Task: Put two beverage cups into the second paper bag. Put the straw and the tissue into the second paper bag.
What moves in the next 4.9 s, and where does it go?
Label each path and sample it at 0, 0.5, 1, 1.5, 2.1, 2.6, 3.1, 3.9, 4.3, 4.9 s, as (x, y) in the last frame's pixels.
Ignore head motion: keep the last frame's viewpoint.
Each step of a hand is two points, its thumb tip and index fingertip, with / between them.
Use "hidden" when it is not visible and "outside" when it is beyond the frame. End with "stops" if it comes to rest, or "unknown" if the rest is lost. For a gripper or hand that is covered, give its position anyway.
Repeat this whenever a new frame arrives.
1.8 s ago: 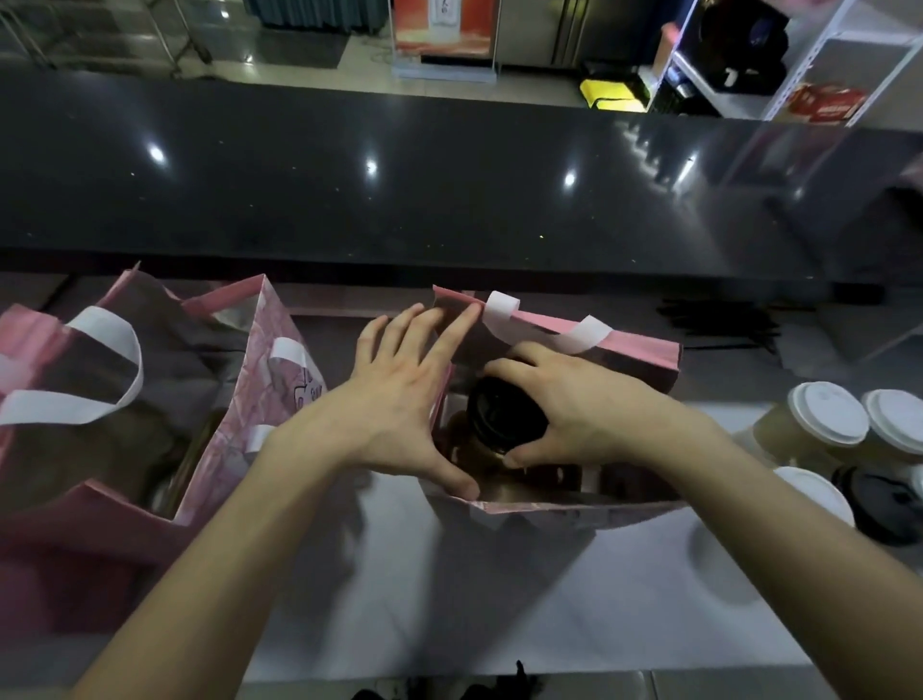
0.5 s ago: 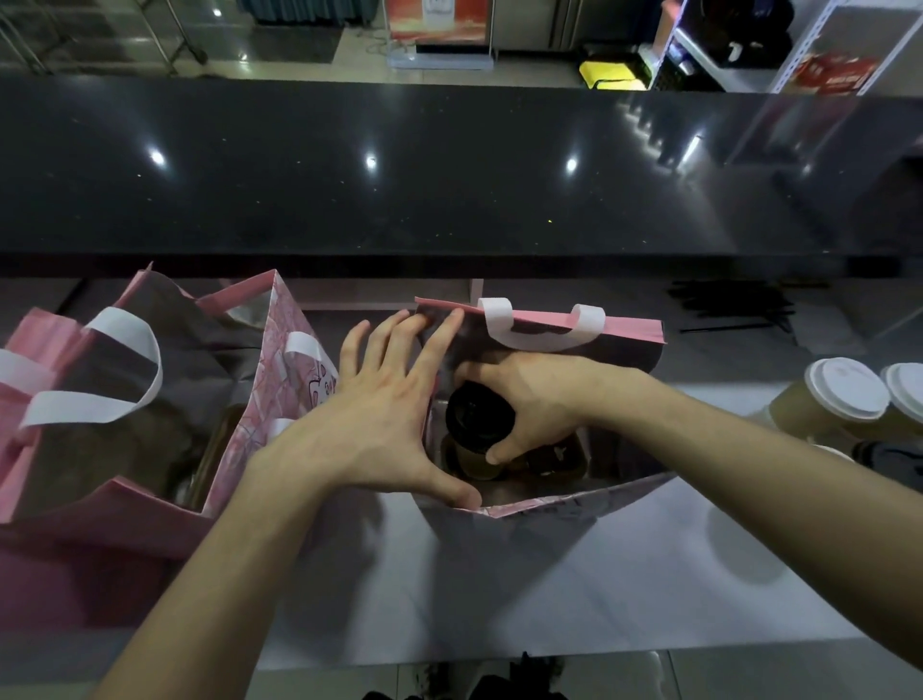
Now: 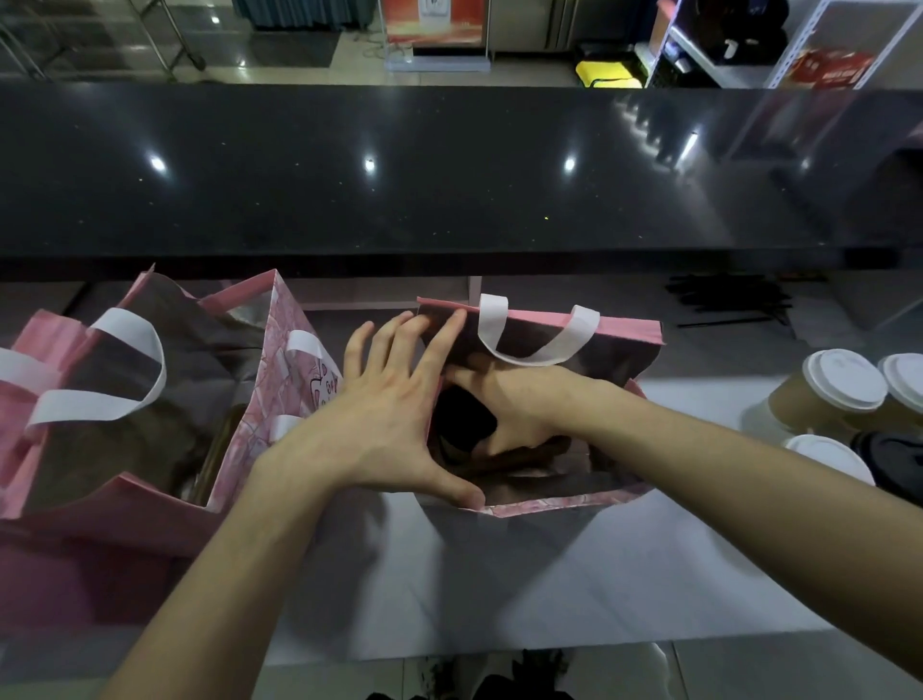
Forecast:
pink cat-print bag: (545, 433) (537, 425) (537, 425) (537, 425) (534, 428) (528, 415) (524, 418) stops
paper cup with black lid: (461, 426) (480, 400) (480, 400) (480, 400) (480, 400) (480, 400) (480, 400) (480, 400) hidden hidden
paper cup with white lid: (825, 465) (825, 465) (814, 477) (841, 335) (614, 346) (552, 383) (542, 408) (602, 405) hidden hidden
left hand: (487, 501)/(458, 301) (496, 353)/(490, 313) (790, 388)/(780, 343) (694, 338)/(696, 313) (505, 453)/(510, 306) (514, 463)/(497, 257) (520, 465)/(502, 262) (658, 350)/(656, 272) (868, 423)/(853, 362) outside
right hand: (481, 456)/(442, 376) (538, 389)/(516, 374) (801, 511)/(786, 424) (788, 343)/(798, 275) (586, 312)/(580, 278) (561, 420)/(535, 339) (554, 431)/(519, 358) (749, 350)/(739, 302) outside outside

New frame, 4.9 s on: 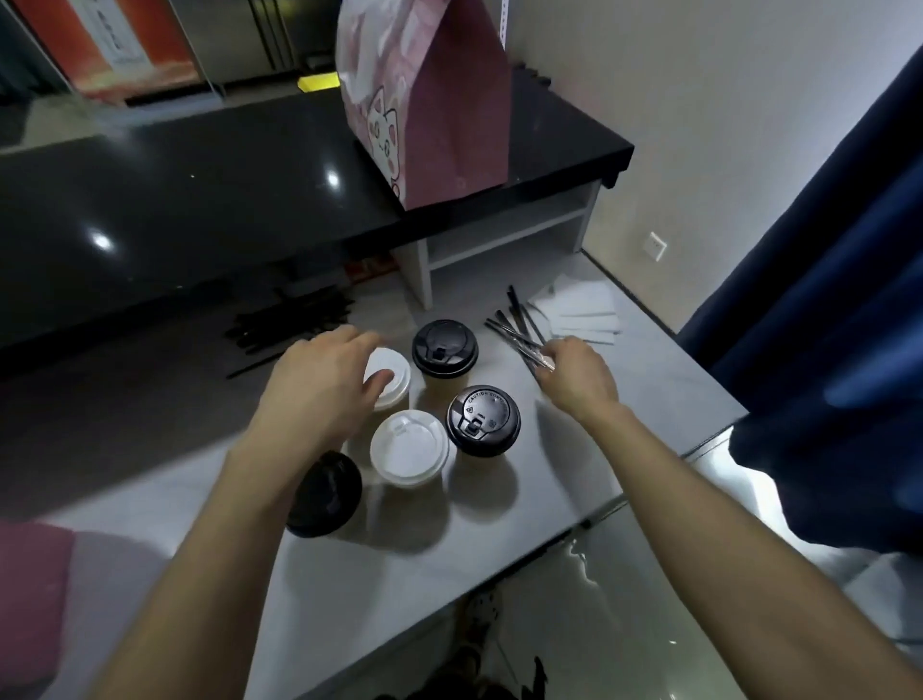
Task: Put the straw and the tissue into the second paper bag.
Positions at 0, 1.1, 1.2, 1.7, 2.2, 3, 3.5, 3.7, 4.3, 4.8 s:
wrapped black straws: (519, 343) (519, 281) (521, 274) (519, 300) (510, 287) (509, 272) (506, 264) (517, 257) (423, 259) (302, 313)
white tissue: (580, 306) (580, 306) (580, 306) (565, 303) (599, 289) (573, 295) (566, 285) (571, 278) (481, 251) (265, 319)
left hand: (392, 362)/(385, 330) (513, 300)/(516, 308) (520, 299)/(517, 306) (532, 312)/(525, 308) (562, 289)/(531, 282) (544, 279)/(538, 287) (537, 270)/(531, 273) (551, 264)/(541, 268) (434, 267)/(457, 285) (283, 340)/(287, 373)
right hand: (546, 370)/(544, 360) (592, 279)/(582, 273) (589, 300)/(580, 296) (581, 310)/(576, 311) (606, 268)/(605, 275) (585, 278)/(585, 278) (610, 232)/(610, 236) (573, 259)/(573, 263) (488, 237)/(488, 239) (274, 324)/(294, 335)

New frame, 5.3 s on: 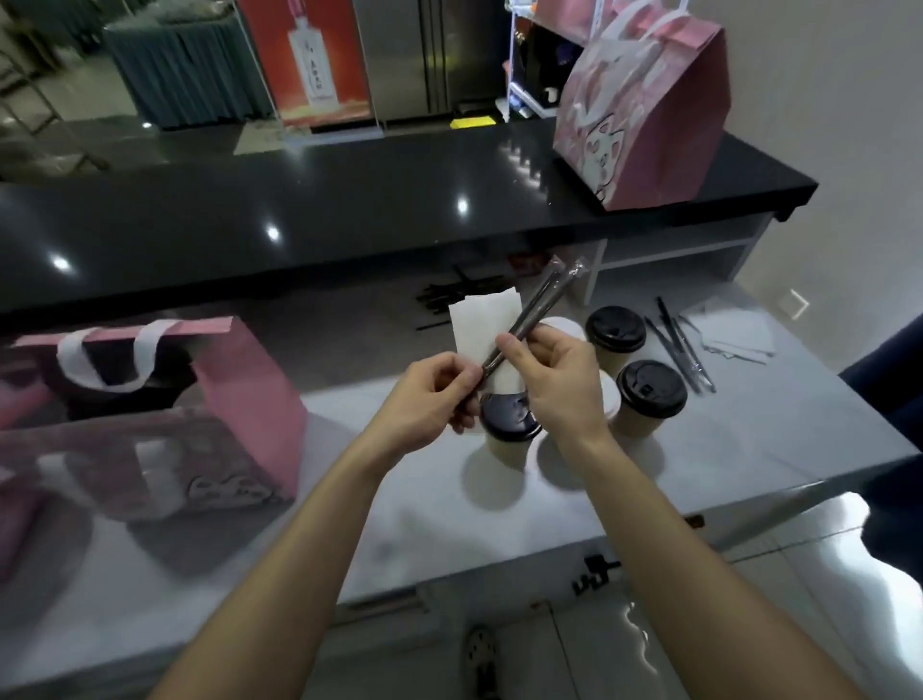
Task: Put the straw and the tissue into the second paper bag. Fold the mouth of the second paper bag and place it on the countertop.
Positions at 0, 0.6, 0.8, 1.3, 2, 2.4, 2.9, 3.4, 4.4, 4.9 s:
pink cat-print bag: (159, 426) (159, 426) (193, 433) (155, 428) (78, 430) (105, 431) (131, 429) (128, 434) (141, 430) (151, 435)
wrapped black straws: (519, 329) (191, 288) (93, 308) (120, 432) hidden hidden hidden hidden hidden hidden
white tissue: (486, 329) (136, 295) (55, 328) (138, 453) hidden hidden hidden hidden hidden hidden
left hand: (473, 370)/(473, 393) (48, 372)/(58, 366) (76, 394)/(63, 374) (42, 478)/(68, 353) (6, 476)/(21, 374) (39, 383)/(36, 374) (83, 375)/(104, 322) (48, 427)/(34, 310) (76, 386)/(35, 369) (87, 395)/(81, 385)
right hand: (503, 337)/(504, 350) (172, 302)/(171, 292) (84, 325)/(76, 299) (153, 437)/(134, 427) (119, 435)/(185, 343) (181, 422)/(247, 341) (222, 392)/(232, 348) (242, 376)/(224, 355) (208, 374)/(221, 353) (241, 374)/(237, 366)

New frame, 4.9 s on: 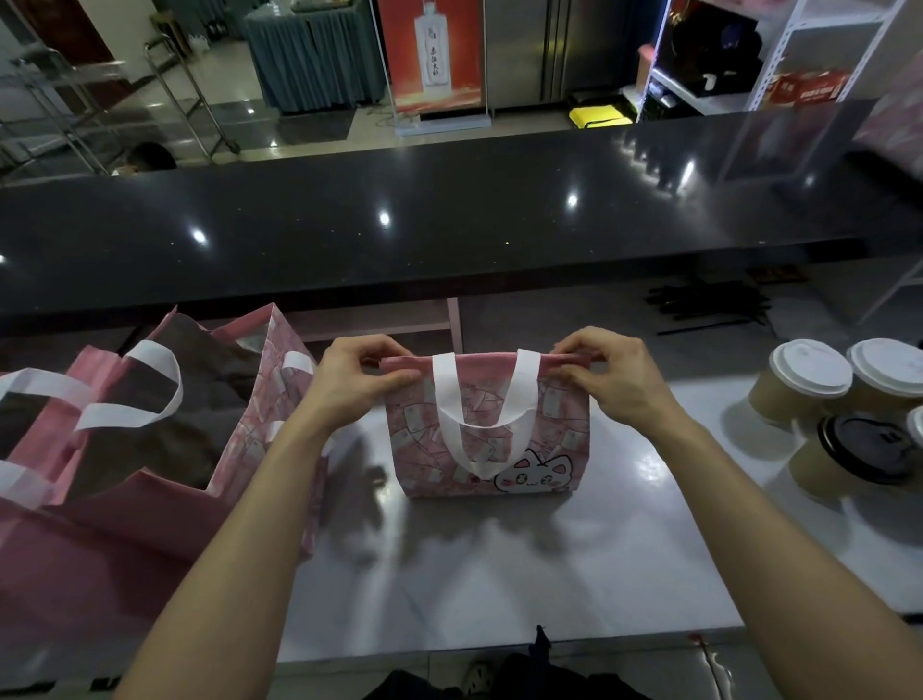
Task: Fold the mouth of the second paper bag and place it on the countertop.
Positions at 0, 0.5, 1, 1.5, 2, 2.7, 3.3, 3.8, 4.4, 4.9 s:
pink cat-print bag: (487, 426) (488, 426) (491, 429) (494, 433) (491, 430) (487, 426) (526, 438) (538, 437) (585, 399) (784, 207)
left hand: (417, 377)/(413, 366) (408, 364)/(407, 357) (491, 376)/(484, 341) (476, 379)/(469, 373) (440, 381)/(438, 341) (393, 367)/(407, 357) (434, 381)/(431, 356) (511, 580)/(453, 460) (567, 535)/(528, 400) (811, 368)/(768, 194)
right hand: (556, 370)/(557, 361) (557, 370)/(554, 356) (499, 369)/(505, 339) (507, 372)/(505, 370) (532, 380)/(539, 335) (574, 370)/(564, 368) (578, 452)/(594, 433) (588, 555)/(599, 431) (624, 551)/(662, 384) (848, 362)/(908, 193)

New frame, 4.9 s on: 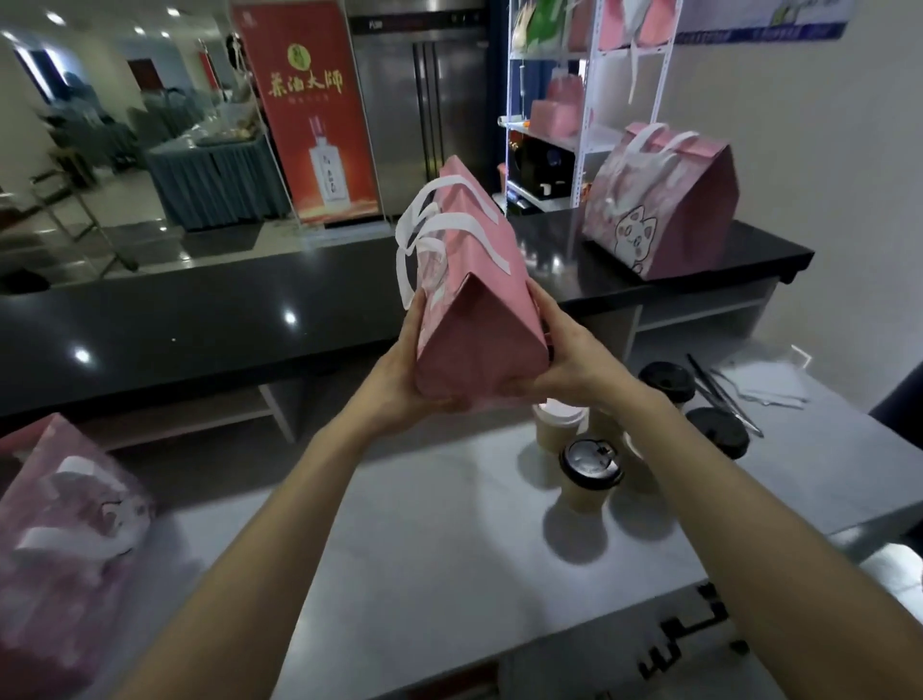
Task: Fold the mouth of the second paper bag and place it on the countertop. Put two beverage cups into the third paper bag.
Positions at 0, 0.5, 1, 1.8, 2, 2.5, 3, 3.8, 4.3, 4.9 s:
pink cat-print bag: (476, 289) (549, 236) (575, 224) stops
pink cat-print bag: (65, 541) (65, 541) (65, 541) (65, 541) (65, 541) (65, 541) (66, 544) (249, 508) (421, 445) (433, 449)
left hand: (476, 403)/(421, 284) (568, 298)/(520, 219) (602, 270)/(548, 207) (578, 284)/(538, 229) (522, 341)/(501, 310) (314, 494)/(292, 458) outside (41, 586)/(17, 553) (328, 450)/(322, 422) (390, 423)/(371, 401)
right hand: (499, 395)/(523, 275) (583, 294)/(586, 212) (628, 354)/(620, 327) (611, 351)/(603, 329) (570, 354)/(557, 329) (380, 459)/(373, 423) (105, 488)/(98, 452) (224, 452)/(222, 456) (456, 407)/(458, 402) (540, 411)/(540, 386)

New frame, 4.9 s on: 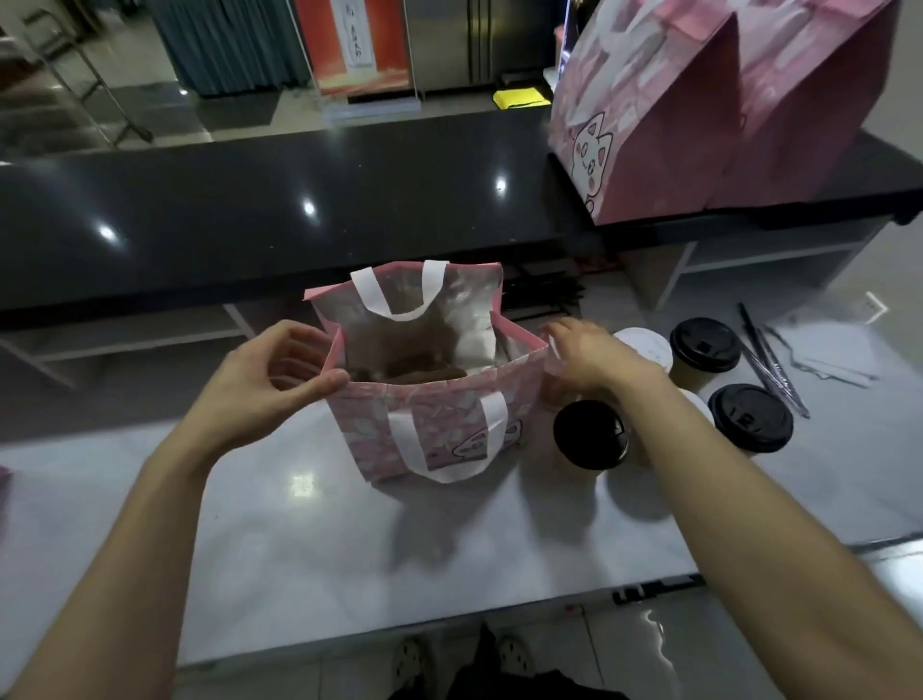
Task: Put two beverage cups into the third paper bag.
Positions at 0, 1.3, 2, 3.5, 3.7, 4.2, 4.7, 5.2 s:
pink cat-print bag: (430, 378) (442, 383) (432, 393) (420, 405) (420, 395) (406, 383) (405, 384) (399, 388)
paper cup with white lid: (562, 364) (378, 373) (358, 398) (364, 394) (364, 394) (364, 394) (364, 394) hidden
paper cup with black lid: (590, 440) (590, 440) (590, 440) (428, 274) (402, 334) (423, 385) (412, 376) (436, 385)
left hand: (347, 379)/(331, 346) (357, 420)/(332, 285) (344, 413)/(334, 299) (375, 381)/(358, 356) (369, 411)/(366, 318) (367, 410)/(354, 278) (363, 377)/(368, 308) (540, 331)/(535, 293)
right hand: (543, 366)/(549, 334) (374, 396)/(361, 330) (369, 423)/(329, 354) (406, 219)/(423, 198) (369, 327)/(389, 289) (428, 399)/(397, 341) (407, 391)/(401, 347) (671, 278)/(669, 275)

